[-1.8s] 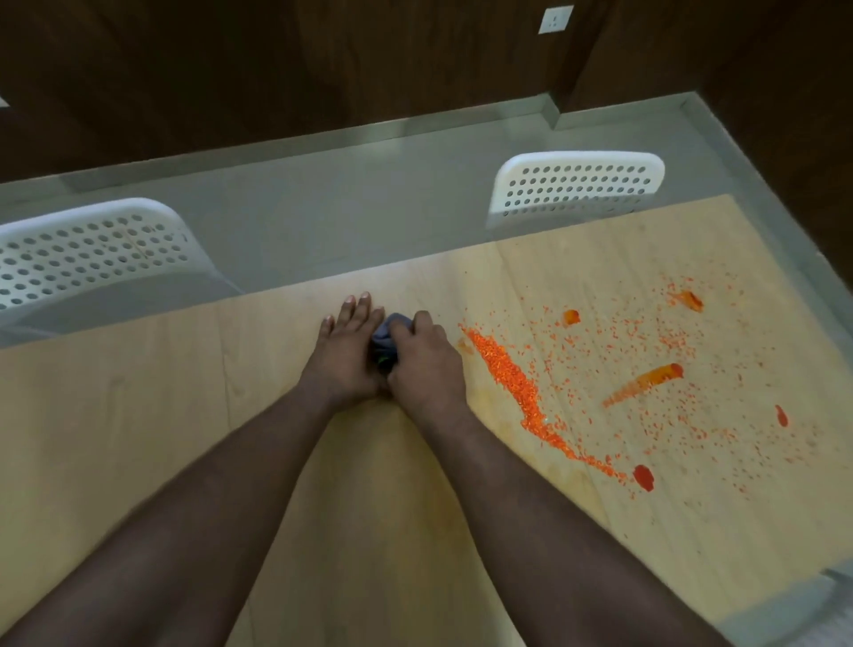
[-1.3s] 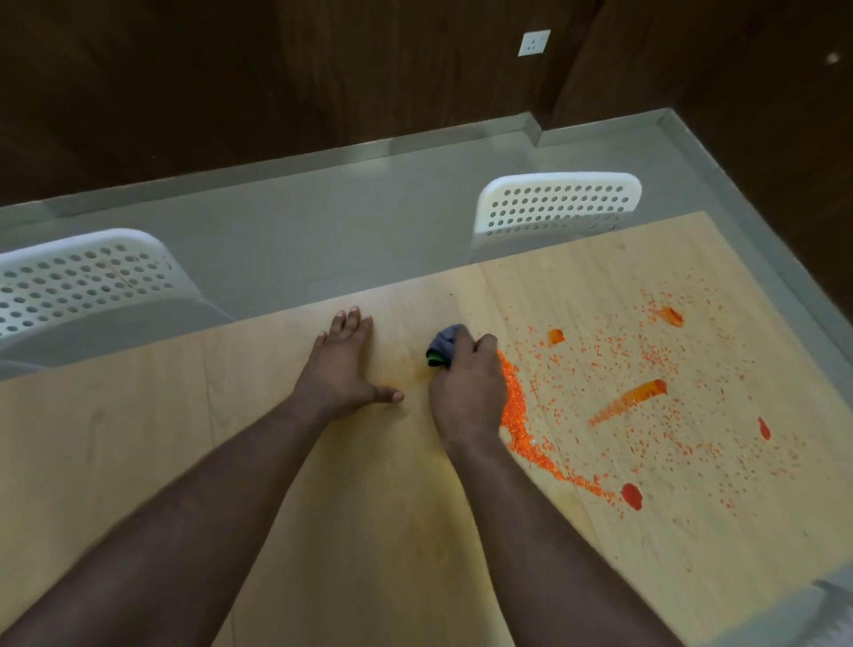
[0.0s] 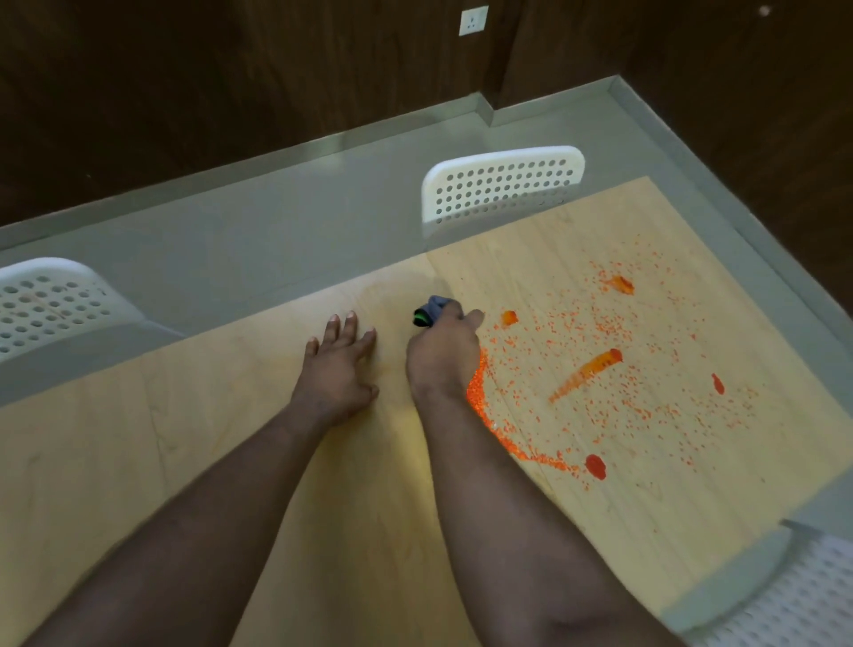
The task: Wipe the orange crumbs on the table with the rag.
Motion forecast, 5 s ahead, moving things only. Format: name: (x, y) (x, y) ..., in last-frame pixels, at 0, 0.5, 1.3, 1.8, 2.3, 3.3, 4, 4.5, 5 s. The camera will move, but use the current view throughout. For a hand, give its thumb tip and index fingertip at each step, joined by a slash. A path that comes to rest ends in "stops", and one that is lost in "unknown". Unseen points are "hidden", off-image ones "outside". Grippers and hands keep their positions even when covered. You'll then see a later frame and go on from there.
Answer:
blue-grey rag: (432, 312) (438, 340) (467, 394) (509, 430) (488, 499) (606, 460) (661, 462) (709, 532) (746, 478)
orange crumbs: (485, 407) (528, 404) (544, 415) (536, 392) (560, 420) (552, 404) (546, 401) stops
left hand: (375, 387)/(369, 323) (394, 422)/(381, 342) (394, 454)/(386, 371) (423, 483)/(403, 383) (474, 517)/(452, 418) (563, 563)/(526, 467) (614, 567)/(557, 475) (681, 534)/(608, 462) (717, 514)/(658, 463)
right hand: (435, 336)/(451, 310) (446, 362)/(451, 326) (478, 422)/(484, 372) (523, 461)/(524, 411) (500, 536)/(494, 478) (625, 472)/(603, 436) (682, 475)/(655, 442) (754, 572)/(712, 530) (767, 487)/(737, 453)

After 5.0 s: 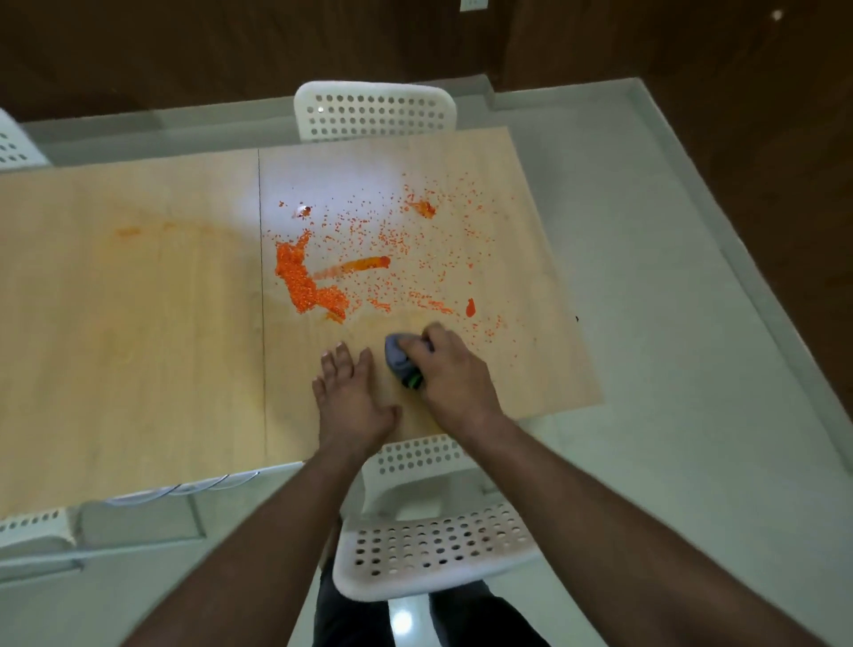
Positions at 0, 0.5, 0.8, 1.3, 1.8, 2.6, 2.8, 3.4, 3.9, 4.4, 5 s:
blue-grey rag: (404, 360) (447, 333) (461, 394) (481, 325) (535, 360) (546, 333) (505, 287) (519, 265) (525, 241) (483, 207) (472, 188)
left hand: (396, 402)/(359, 345) (417, 413)/(378, 349) (417, 405)/(411, 342) (469, 385)/(434, 334) (496, 378)/(447, 333) (520, 341)/(446, 330) (521, 338)/(444, 330) (519, 305)/(447, 328) (528, 252)/(460, 297) (522, 223)/(478, 279) (514, 224)/(479, 280)
right hand: (421, 374)/(405, 338) (464, 343)/(444, 318) (488, 415)/(462, 381) (499, 334)/(481, 314) (570, 369)/(538, 354) (573, 333)/(542, 327) (527, 280)/(497, 278) (542, 255)/(515, 260) (550, 227)/(523, 233) (498, 189)/(475, 201) (475, 169)/(461, 186)

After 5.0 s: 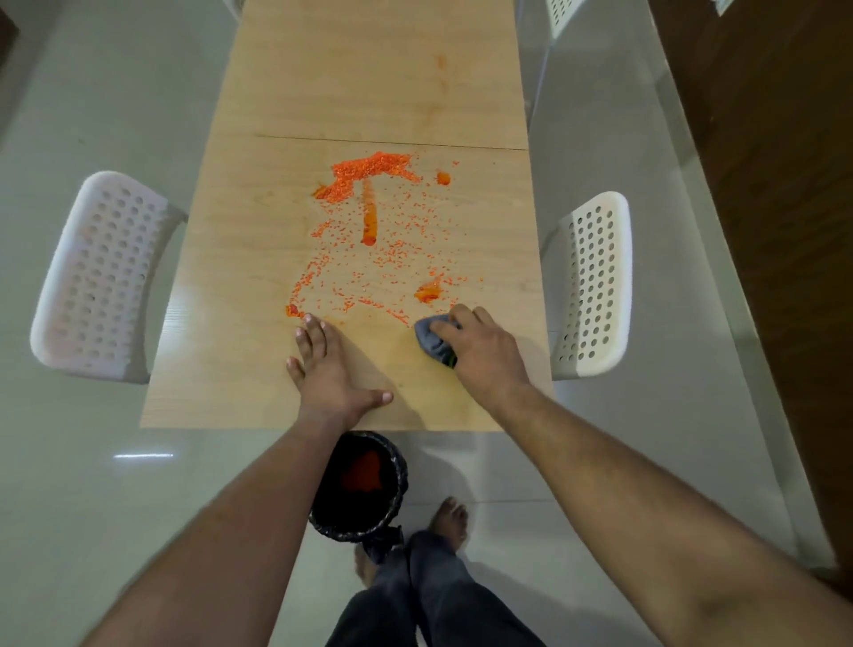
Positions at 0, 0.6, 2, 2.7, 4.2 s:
blue-grey rag: (435, 339) (480, 381) (466, 227) (416, 204) (427, 177)
left hand: (391, 395)/(315, 323) (409, 376)/(363, 314) (458, 279)/(371, 239) (435, 234)/(366, 193) (476, 223)/(374, 184)
right hand: (463, 349)/(439, 327) (512, 403)/(484, 375) (487, 237)/(464, 212) (433, 204)/(419, 187) (442, 178)/(424, 160)

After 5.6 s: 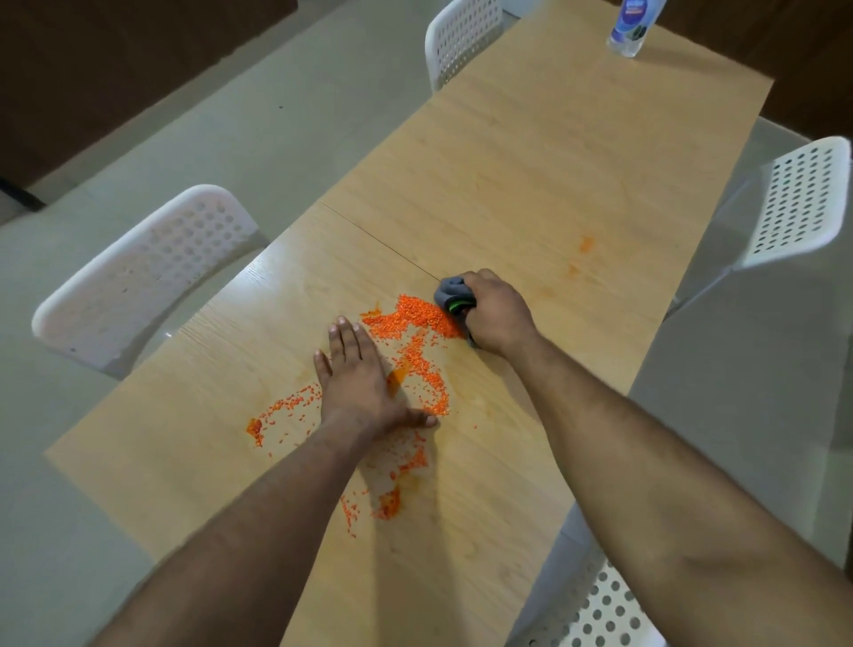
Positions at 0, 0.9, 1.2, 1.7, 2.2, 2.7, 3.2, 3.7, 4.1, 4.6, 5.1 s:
blue-grey rag: (454, 300) (441, 353) (442, 329) (423, 276) (366, 346) (365, 294) (335, 388) (407, 330) (369, 392) (435, 395) (376, 433)
orange crumbs: (416, 320) (390, 374) (388, 375) (388, 375) (388, 391) (378, 394) (363, 422) (376, 413) (365, 427) (373, 422) (339, 448)
left hand: (442, 417)/(352, 321) (357, 366)/(344, 338) (330, 368)/(337, 339) (339, 364)/(301, 325) (366, 426)/(294, 344) (350, 458)/(281, 350) (345, 487)/(283, 359) (328, 504)/(287, 365) (326, 506)/(285, 367) (313, 525)/(285, 376) (308, 536)/(278, 387)
right hand: (474, 310)/(457, 286) (429, 342)/(434, 331) (437, 325)/(440, 304) (445, 286)/(425, 262) (395, 353)/(362, 341) (385, 294)/(364, 283) (370, 389)/(329, 379) (426, 334)/(405, 320) (401, 405)/(362, 387) (452, 416)/(433, 383) (392, 459)/(374, 412)

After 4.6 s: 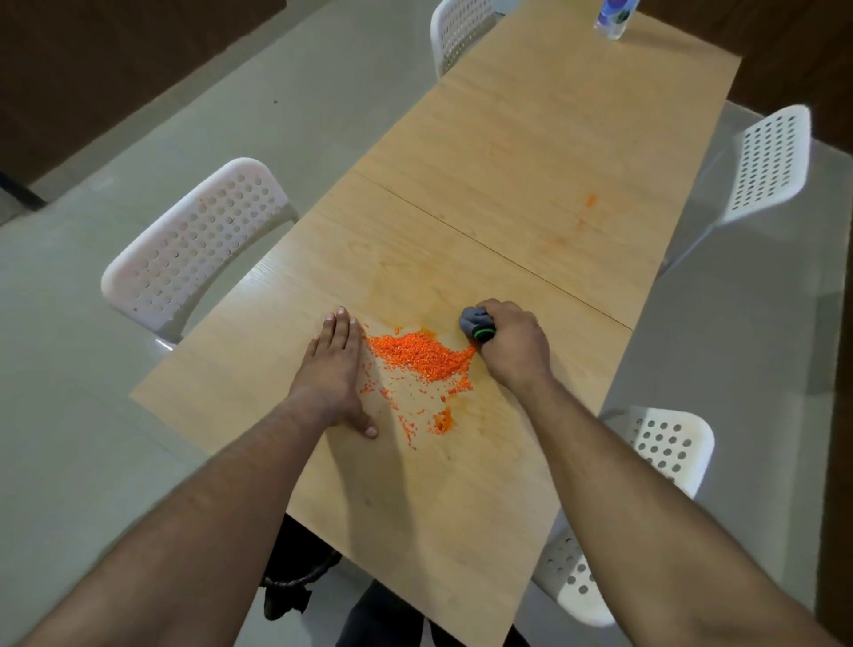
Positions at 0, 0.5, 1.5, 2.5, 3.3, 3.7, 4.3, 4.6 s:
blue-grey rag: (477, 324) (435, 351) (446, 352) (393, 294) (336, 339) (300, 377) (388, 356) (404, 358)
orange crumbs: (421, 355) (400, 370) (390, 369) (371, 388) (368, 408) (369, 409) (370, 428) (374, 424)
left hand: (383, 436)/(346, 312) (379, 444)/(340, 322) (375, 440)/(320, 323) (368, 433)/(275, 348) (352, 454)/(245, 393) (352, 455)/(246, 402) (371, 495)/(275, 409) (371, 499)/(274, 410)
right hand: (493, 341)/(475, 315) (450, 371)/(431, 335) (454, 360)/(452, 333) (420, 307)/(386, 285) (370, 339)/(329, 335) (329, 374)/(293, 372) (422, 362)/(379, 353) (421, 365)/(400, 352)

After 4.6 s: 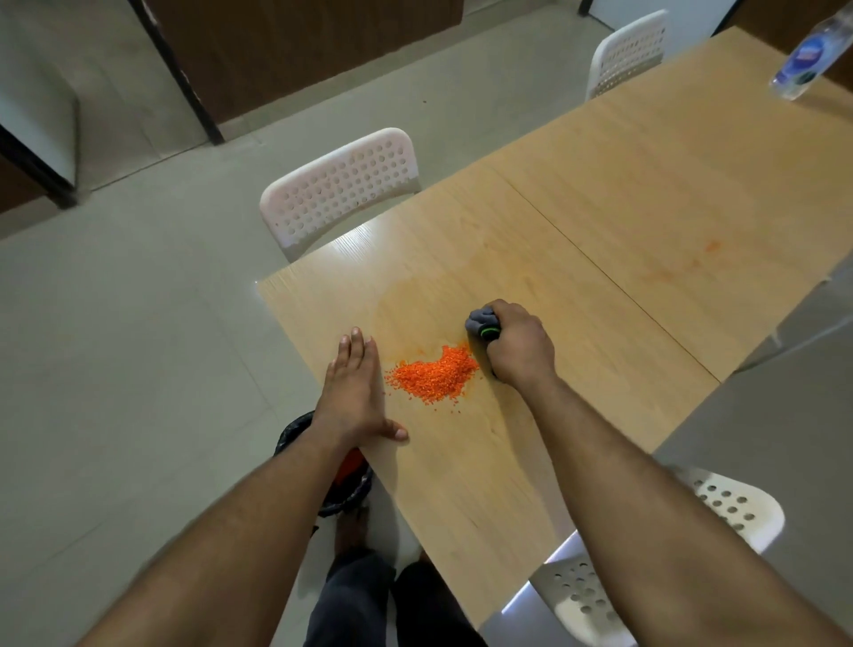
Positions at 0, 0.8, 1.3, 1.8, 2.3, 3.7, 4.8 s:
blue-grey rag: (482, 326) (492, 361) (450, 391) (431, 397) (466, 371) (364, 372) (438, 360)
orange crumbs: (436, 376) (426, 385) (413, 386) (411, 380) (405, 382) (387, 402) (391, 396)
left hand: (414, 435)/(360, 331) (411, 436)/(358, 334) (398, 443)/(357, 336) (380, 444)/(358, 326) (378, 446)/(353, 324) (378, 435)/(331, 338) (379, 438)/(345, 342)
right hand: (495, 337)/(480, 320) (501, 388)/(491, 348) (458, 407)/(456, 372) (418, 412)/(450, 396) (470, 372)/(490, 361) (390, 372)/(359, 360) (455, 372)/(448, 352)

